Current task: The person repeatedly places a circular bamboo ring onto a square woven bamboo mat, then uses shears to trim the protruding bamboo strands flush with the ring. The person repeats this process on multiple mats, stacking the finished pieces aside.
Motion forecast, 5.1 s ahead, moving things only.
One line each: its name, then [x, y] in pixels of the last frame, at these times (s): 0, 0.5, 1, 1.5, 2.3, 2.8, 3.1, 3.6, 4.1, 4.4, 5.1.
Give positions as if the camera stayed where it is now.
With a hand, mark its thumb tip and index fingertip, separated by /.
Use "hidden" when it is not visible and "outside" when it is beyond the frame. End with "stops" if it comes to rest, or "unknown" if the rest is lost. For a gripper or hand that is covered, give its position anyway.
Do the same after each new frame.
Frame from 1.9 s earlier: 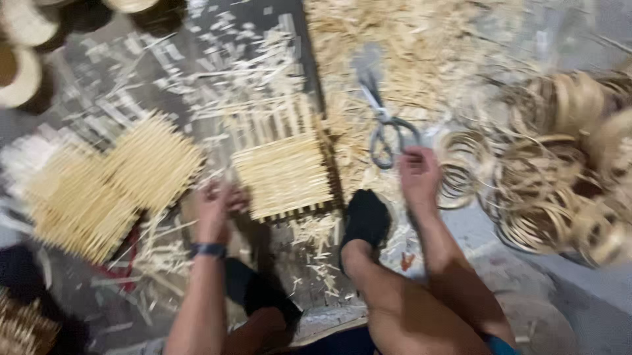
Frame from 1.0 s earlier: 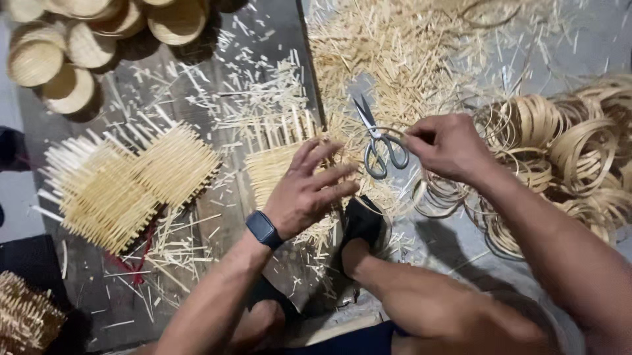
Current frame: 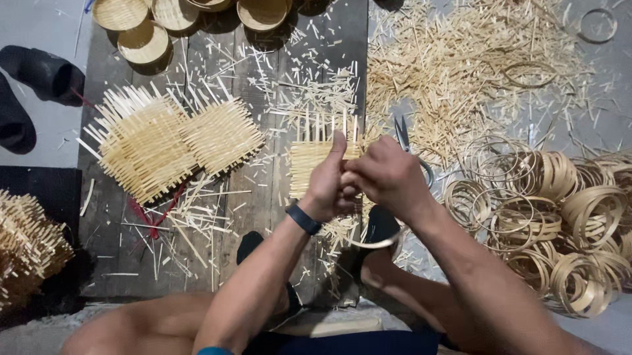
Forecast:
thin bamboo ring: [371, 210] [354, 189] [335, 167] [334, 168] [334, 174] [331, 175] [334, 169] [334, 169] [333, 174] [334, 171] [328, 173]
woven bamboo mat: [316, 168] [316, 168] [316, 168] [316, 168] [316, 168] [316, 168] [333, 161] stops
left hand: [335, 135]/[348, 172] [332, 147]/[338, 151] [305, 145]/[304, 151] [310, 170]/[304, 165] [309, 174]/[304, 167] [307, 174]/[303, 170] [326, 148]/[324, 143] [328, 144]/[328, 147] [326, 150]/[322, 159] [327, 155]/[324, 149] [335, 187]/[330, 161]
right hand: [349, 168]/[358, 166] [383, 149]/[379, 168] [365, 163]/[366, 159] [355, 164]/[360, 161] [357, 169]/[359, 165] [354, 172]/[359, 169] [329, 194]/[329, 206] [342, 177]/[345, 185] [345, 153]/[350, 162] [401, 149]/[402, 156] [399, 187]/[414, 174]

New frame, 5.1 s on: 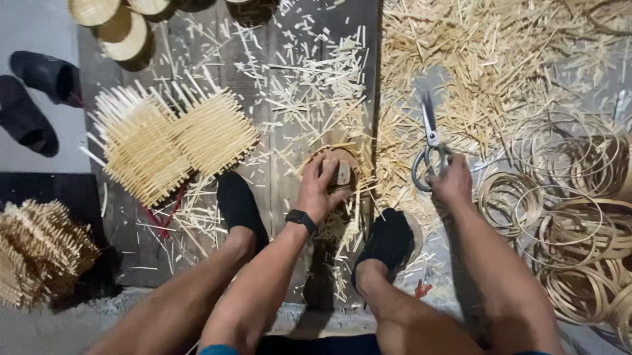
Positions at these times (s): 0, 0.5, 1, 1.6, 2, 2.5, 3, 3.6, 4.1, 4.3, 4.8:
large grey-handled shears: [433, 144] [431, 202] [437, 156] [410, 184] [398, 176] [405, 172] [402, 168] [391, 164] [405, 165] [403, 167] [409, 177]
thin bamboo ring: [331, 175] [333, 160] [343, 160] [339, 162] [347, 164] [347, 167] [351, 169] [348, 169] stops
woven bamboo mat: [333, 170] [335, 157] [345, 156] [341, 159] [347, 161] [347, 165] stops
round wooden mold with block handle: [336, 173] [336, 161] [345, 160] [340, 161] [347, 162] [349, 166] [353, 170] [349, 170] stops
left hand: [340, 190]/[333, 161] [355, 176]/[330, 153] [353, 183]/[353, 161] [347, 187]/[345, 156] [356, 183]/[347, 156] [348, 191]/[347, 156] [344, 191]/[357, 160] [355, 190]/[357, 164] [351, 192]/[345, 156] [351, 183]/[340, 154] [349, 181]/[343, 155]
right hand: [426, 179]/[446, 163] [447, 204]/[444, 201] [424, 175]/[429, 181] [399, 202]/[411, 209] [410, 189]/[421, 178] [414, 183]/[426, 170] [415, 181]/[428, 167] [405, 179]/[421, 169] [420, 180]/[429, 174] [412, 185]/[431, 175] [416, 195]/[433, 178]

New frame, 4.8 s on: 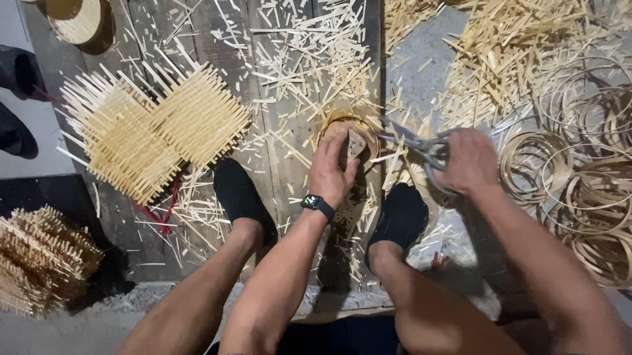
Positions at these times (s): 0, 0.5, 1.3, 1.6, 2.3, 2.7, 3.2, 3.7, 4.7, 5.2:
large grey-handled shears: [423, 148] [400, 140] [397, 141] [430, 123] [464, 105] stops
thin bamboo ring: [350, 145] [355, 152] [355, 154] [351, 153] [359, 168] [351, 164] [351, 164] [356, 147] hidden hidden
woven bamboo mat: [350, 143] [354, 148] [355, 154] [351, 153] [359, 168] [351, 164] [349, 161] [353, 143] hidden hidden
round wooden mold with block handle: [353, 145] [358, 151] [357, 154] [352, 153] [360, 170] [351, 164] [361, 177] [368, 161] [364, 166] [345, 158]
left hand: [354, 161]/[346, 131] [358, 167]/[351, 134] [371, 176]/[376, 153] [362, 181]/[370, 158] [350, 139]/[346, 138] [331, 173]/[339, 172] [341, 167]/[338, 155] [350, 137]/[355, 134] [354, 149]/[353, 159] [217, 134]/[198, 105]
right hand: [431, 167]/[451, 145] [410, 158]/[430, 139] [412, 157]/[431, 136] [438, 145]/[447, 132] [381, 153]/[381, 154] [376, 169]/[378, 172] [378, 171]/[377, 167] [368, 164]/[369, 160] [393, 172]/[373, 156] [371, 172]/[369, 178]

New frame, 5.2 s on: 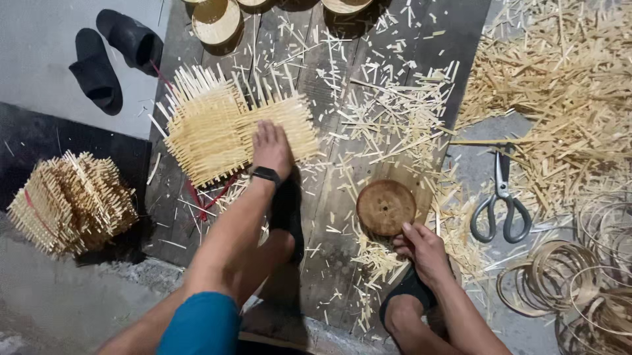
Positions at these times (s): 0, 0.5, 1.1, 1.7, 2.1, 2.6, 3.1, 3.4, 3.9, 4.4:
woven bamboo mat: [278, 131] [273, 112] [390, 203] [393, 203] [403, 210] stops
thin bamboo ring: hidden hidden hidden hidden [580, 282] [506, 273] [514, 303] [449, 317] [430, 247] [407, 234]
left hand: [283, 150]/[278, 122] [274, 125]/[271, 132] [360, 218]/[357, 204] [353, 202]/[341, 190] [340, 192]/[331, 178] [477, 268]/[494, 245] [466, 246]/[496, 239] [437, 185]/[445, 255] [394, 173]/[403, 203] [385, 174]/[379, 184]
right hand: [407, 226]/[402, 231] [420, 230]/[411, 231] [413, 215]/[419, 215] [417, 212]/[426, 205] [587, 293]/[602, 288] [527, 295]/[529, 279] [569, 309]/[601, 303] [440, 256]/[466, 258] [436, 204]/[444, 190] [459, 200]/[457, 224]

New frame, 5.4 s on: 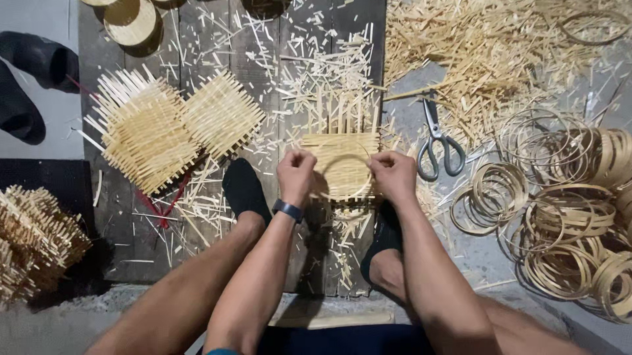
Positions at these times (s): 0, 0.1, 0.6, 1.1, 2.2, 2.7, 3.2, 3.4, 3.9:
woven bamboo mat: [341, 166] [341, 166] [341, 166] [341, 166] [345, 151] [345, 152] [342, 156] [338, 156] [335, 163]
thin bamboo ring: [338, 172] [341, 171] [338, 167] [339, 170] [341, 160] [342, 159] [341, 162] [338, 160] [333, 166]
left hand: [311, 153]/[311, 153] [312, 160]/[310, 157] [310, 163]/[307, 160] [310, 167]/[305, 160] [336, 133]/[336, 133] [337, 131]/[336, 132] [334, 128]/[325, 122] [321, 141]/[313, 139] [331, 152]/[324, 134]
right hand: [369, 160]/[372, 158] [366, 162]/[370, 156] [364, 162]/[368, 156] [363, 162]/[368, 158] [334, 184]/[330, 194] [358, 145]/[361, 145] [371, 129]/[371, 137] [333, 126]/[340, 133] [399, 119]/[400, 120]

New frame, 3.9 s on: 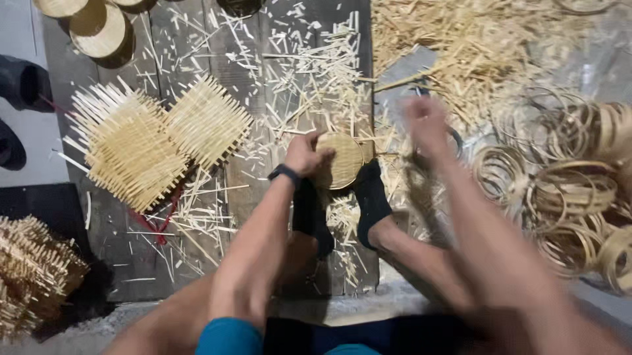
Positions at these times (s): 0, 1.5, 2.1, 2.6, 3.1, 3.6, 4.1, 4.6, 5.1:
large grey-handled shears: [439, 133] [392, 159] [391, 151] [398, 148] [403, 155] [397, 157] [386, 150] [398, 154] [387, 152]
left hand: [333, 147]/[325, 128] [354, 174]/[337, 140] [345, 179]/[352, 142] [344, 176]/[356, 155] [354, 161]/[326, 143] [351, 174]/[344, 143] [363, 174]/[352, 148] [358, 171]/[331, 144] [350, 180]/[346, 147]
right hand: [405, 104]/[406, 105] [397, 177]/[413, 159] [411, 162]/[417, 150] [417, 161]/[419, 150] [407, 171]/[428, 156] [412, 171]/[420, 159] [404, 162]/[413, 150] [413, 167]/[422, 156] [410, 166]/[415, 155]

